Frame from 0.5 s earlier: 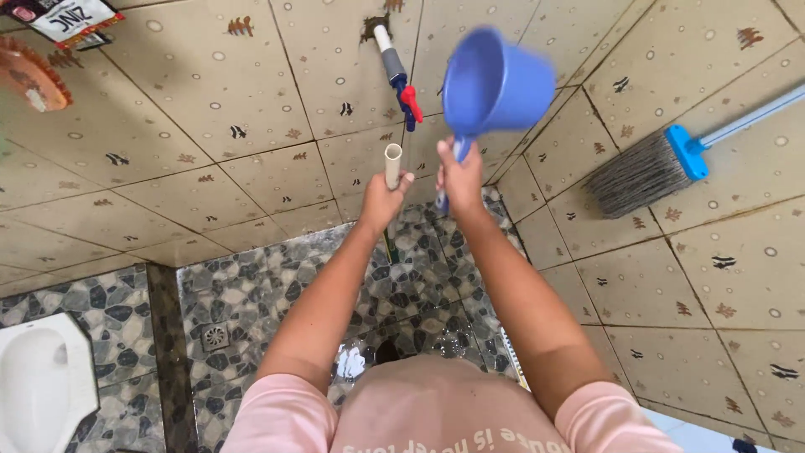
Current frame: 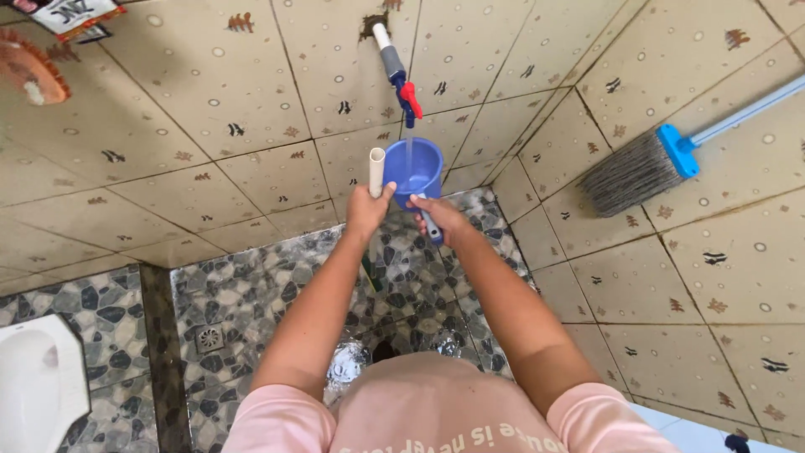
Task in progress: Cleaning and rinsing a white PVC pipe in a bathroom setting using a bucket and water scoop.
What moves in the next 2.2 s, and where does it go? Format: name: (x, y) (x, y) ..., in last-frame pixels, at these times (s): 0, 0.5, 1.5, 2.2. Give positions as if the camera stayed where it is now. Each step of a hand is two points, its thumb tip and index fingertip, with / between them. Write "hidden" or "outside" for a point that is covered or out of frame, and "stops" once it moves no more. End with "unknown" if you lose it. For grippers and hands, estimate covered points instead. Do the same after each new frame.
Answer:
left hand: (394, 186)/(384, 198) (381, 182)/(366, 195) (398, 187)/(385, 205) (396, 193)/(388, 213)
right hand: (412, 197)/(410, 207) (419, 206)/(418, 216) (422, 210)/(419, 214) (415, 214)/(421, 217)

